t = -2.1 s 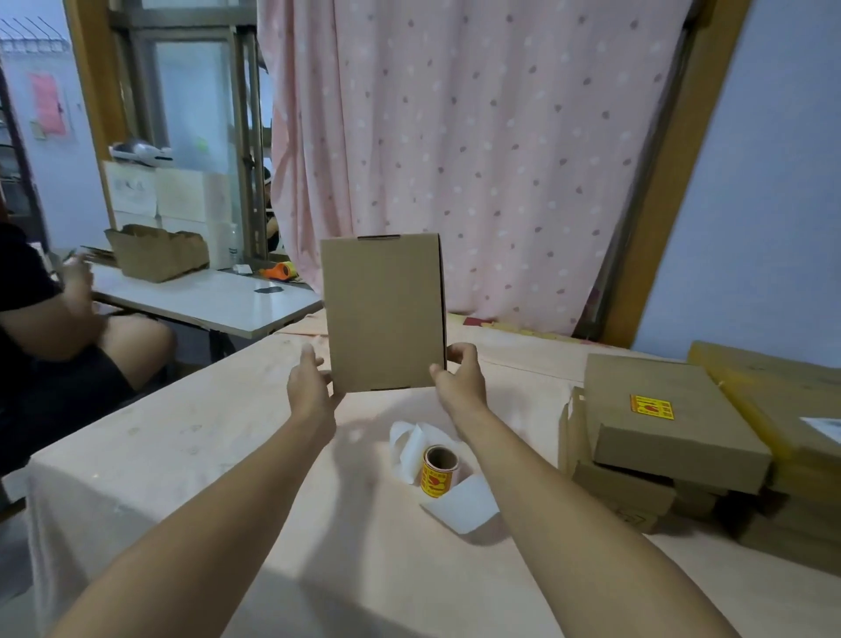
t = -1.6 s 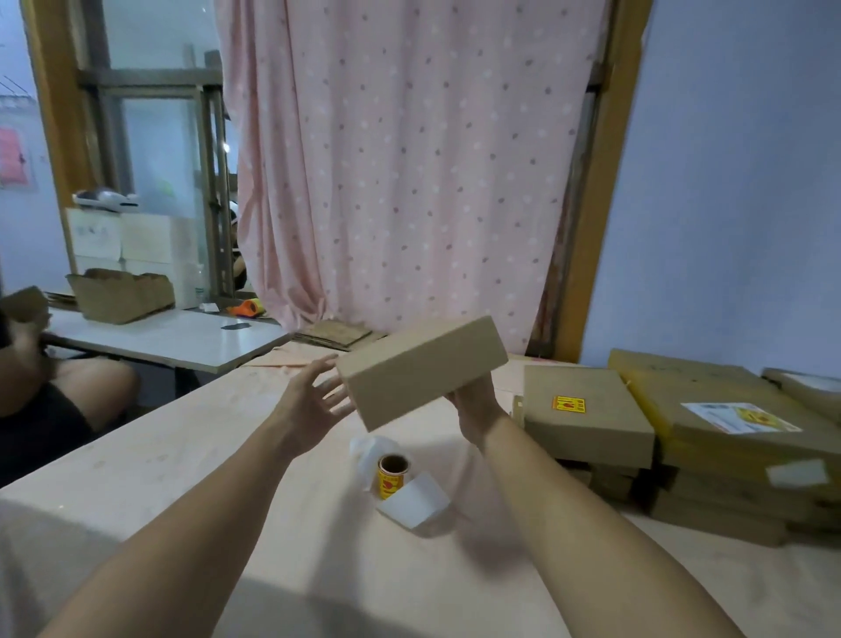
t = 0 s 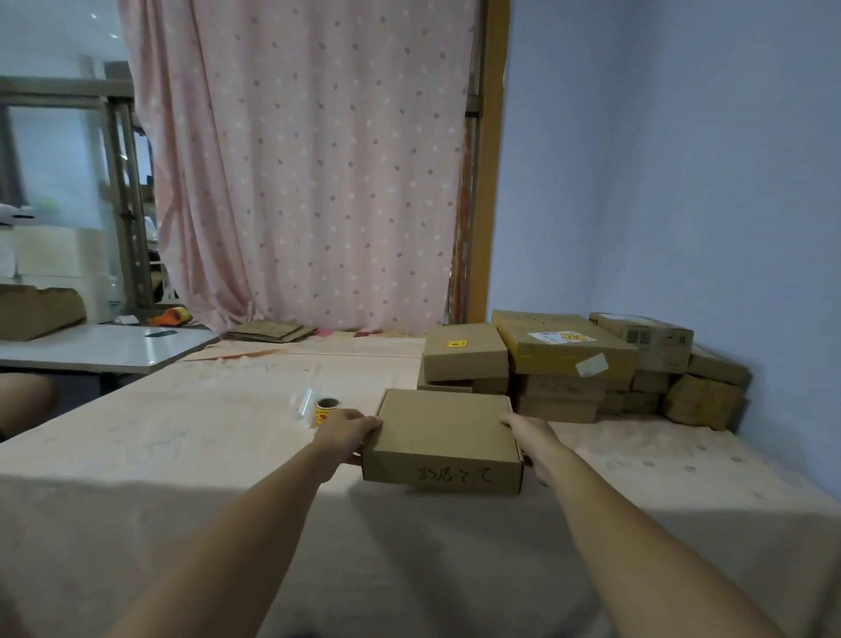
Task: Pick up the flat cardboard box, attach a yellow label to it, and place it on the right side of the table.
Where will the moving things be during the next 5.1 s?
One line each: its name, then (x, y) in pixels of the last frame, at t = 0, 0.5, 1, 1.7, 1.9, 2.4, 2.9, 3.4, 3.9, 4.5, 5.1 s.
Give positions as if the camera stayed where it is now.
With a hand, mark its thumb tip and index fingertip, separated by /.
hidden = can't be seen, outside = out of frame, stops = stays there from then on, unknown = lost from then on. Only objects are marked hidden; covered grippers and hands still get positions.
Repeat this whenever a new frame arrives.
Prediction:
roll of yellow labels with white backing strip: (326, 412) (326, 412) (328, 411) (332, 398) (331, 376) (325, 365) (322, 379) (319, 380) (307, 394) (315, 410) (310, 408)
yellow label sticker: hidden hidden hidden hidden hidden hidden hidden (320, 373) (347, 373) (393, 371) (436, 396)
left hand: (378, 419)/(376, 431) (371, 437)/(374, 449) (311, 399)/(325, 397) (325, 400)/(320, 403) (329, 372)/(325, 377) (318, 371)/(323, 365) (321, 376)/(323, 368) (315, 374)/(315, 369) (299, 389)/(303, 386) (307, 408)/(299, 416) (397, 391)/(404, 392)
right hand: (499, 417)/(502, 425) (492, 437)/(487, 437) (452, 395)/(443, 395) (368, 390)/(362, 391) (331, 386)/(333, 368) (316, 369)/(326, 359) (317, 373)/(326, 365) (321, 366)/(323, 368) (356, 368)/(358, 371) (403, 364)/(401, 366) (446, 385)/(443, 385)

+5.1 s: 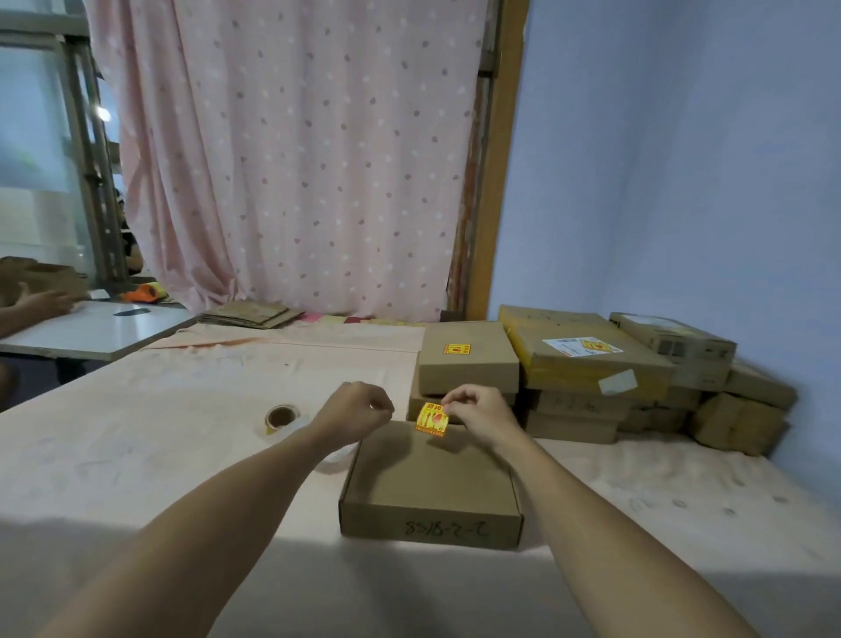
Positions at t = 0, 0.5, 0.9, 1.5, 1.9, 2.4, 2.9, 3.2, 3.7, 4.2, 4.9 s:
flat cardboard box with handwriting: (431, 483) (431, 483) (431, 483) (430, 481) (430, 471) (463, 374) (565, 320) (617, 320) (612, 321) (615, 319) (607, 318)
yellow label sticker: (432, 420) (480, 463) (478, 462) (476, 462) (481, 454) (516, 356) (615, 314) (646, 324) (626, 316) (629, 315) (619, 312)
left hand: (385, 411)/(393, 411) (469, 455)/(467, 446) (472, 458)/(469, 448) (383, 436)/(378, 430) (358, 434)/(351, 442) (386, 356)/(391, 351) (487, 279)/(469, 282) (617, 323)/(595, 325) (589, 329)/(578, 312) (593, 329)/(583, 311) (584, 334)/(574, 315)
right hand: (444, 406)/(440, 406) (478, 458)/(476, 450) (478, 458)/(477, 454) (500, 458)/(499, 478) (505, 462)/(510, 460) (546, 372)/(550, 384) (634, 336)/(629, 340) (636, 337)/(647, 354) (643, 338)/(673, 335) (635, 349)/(660, 328) (612, 351)/(634, 337)

